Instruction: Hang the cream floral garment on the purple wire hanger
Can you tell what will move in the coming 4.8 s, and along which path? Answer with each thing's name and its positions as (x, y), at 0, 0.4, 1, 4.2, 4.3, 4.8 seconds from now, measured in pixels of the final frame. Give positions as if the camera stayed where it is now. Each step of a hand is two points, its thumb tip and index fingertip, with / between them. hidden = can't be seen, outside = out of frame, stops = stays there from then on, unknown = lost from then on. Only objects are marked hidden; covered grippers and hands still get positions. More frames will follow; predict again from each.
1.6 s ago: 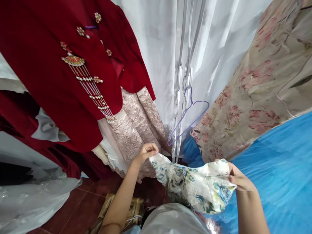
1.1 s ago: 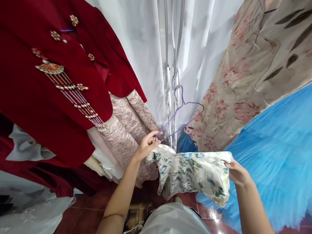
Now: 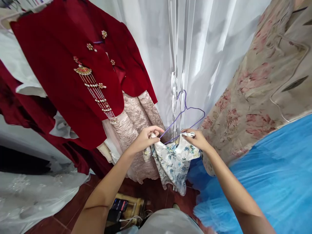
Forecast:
cream floral garment: (173, 159) (160, 159) (161, 163) (170, 147) (170, 146) (162, 140)
purple wire hanger: (183, 119) (179, 123) (176, 125) hidden (168, 112) (168, 112)
left hand: (161, 139)/(165, 134) (145, 133)/(154, 129) (148, 139)/(151, 132) unknown
right hand: (185, 137)/(184, 138) (179, 139)/(181, 143) (179, 143)/(181, 146) (172, 154)/(176, 153) (172, 152)/(175, 151) (164, 152)/(166, 154)

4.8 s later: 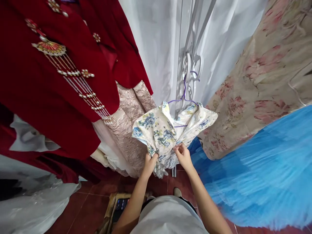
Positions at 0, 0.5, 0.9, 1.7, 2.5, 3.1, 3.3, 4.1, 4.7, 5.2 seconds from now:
cream floral garment: (168, 135) (167, 138) (179, 137) (190, 142) (182, 143) (180, 137) (178, 141) (182, 184) (192, 166) (174, 150)
left hand: (158, 154)/(160, 151) (153, 153)/(153, 151) (171, 160)/(172, 157) (190, 166)/(189, 169) (186, 115)/(185, 119) (133, 114)/(135, 117) (141, 130)/(143, 128) (179, 173)/(181, 169) (158, 155)/(159, 157) (144, 143)/(146, 144)
right hand: (173, 147)/(175, 149) (171, 149)/(172, 154) (176, 156)/(178, 163) (190, 111)/(190, 123) (185, 123)/(184, 130) (170, 155)/(173, 163) (172, 153)/(173, 160) (184, 169)/(185, 172) (222, 133)/(219, 133) (199, 109)/(199, 112)

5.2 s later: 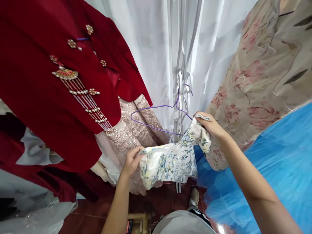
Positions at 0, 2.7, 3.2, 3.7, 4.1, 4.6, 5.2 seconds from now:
cream floral garment: (173, 159) hidden (174, 151) (175, 150) (185, 148) (179, 153) (184, 159)
purple wire hanger: (167, 117) hidden (183, 122) stops
right hand: (194, 117)/(195, 121) (184, 191)/(180, 192) (174, 159)/(177, 165) (180, 163)/(184, 168) (173, 170)/(177, 177) (180, 125)/(183, 131) (188, 127)/(188, 131)

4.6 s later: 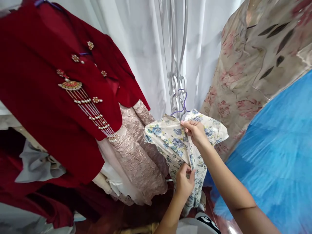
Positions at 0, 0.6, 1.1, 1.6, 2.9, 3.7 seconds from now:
cream floral garment: (183, 148) (188, 151) (184, 146) (187, 148) (211, 186) (207, 177)
left hand: (192, 170)/(191, 174) (181, 130)/(181, 123) (170, 108)/(171, 110) (149, 130)/(148, 130) (212, 205)/(206, 188) (162, 157)/(159, 156)
right hand: (181, 122)/(184, 127) (188, 122)/(188, 126) (181, 135)/(184, 138) (185, 155)/(187, 159) (210, 160)/(208, 162) (225, 161)/(226, 165)

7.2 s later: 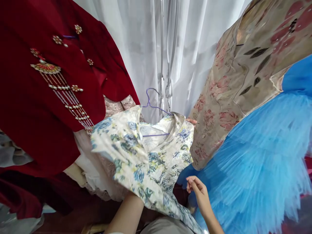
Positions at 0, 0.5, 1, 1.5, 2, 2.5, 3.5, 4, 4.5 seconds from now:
cream floral garment: hidden hidden (150, 161) (150, 162) (160, 150) (162, 149) (156, 153) (159, 158) (158, 161)
right hand: (190, 179)/(187, 182) (184, 186)/(181, 190) (157, 173)/(158, 172) (156, 169)/(161, 175) (155, 170)/(156, 180) (154, 166)/(158, 168) (163, 146)/(163, 154) (156, 138)/(156, 143) (160, 138)/(162, 143)

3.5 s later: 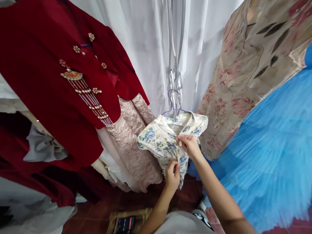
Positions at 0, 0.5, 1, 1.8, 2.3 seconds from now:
cream floral garment: (171, 143) (175, 146) (174, 150) (174, 172) (174, 188)
left hand: (178, 163)/(179, 168) (165, 152)/(168, 151) (172, 121)/(175, 122) (155, 153)/(158, 155) (183, 170)/(181, 163)
right hand: (177, 136)/(178, 143) (170, 129)/(171, 134) (174, 129)/(176, 133) (167, 166)/(166, 160) (183, 171)/(187, 179)

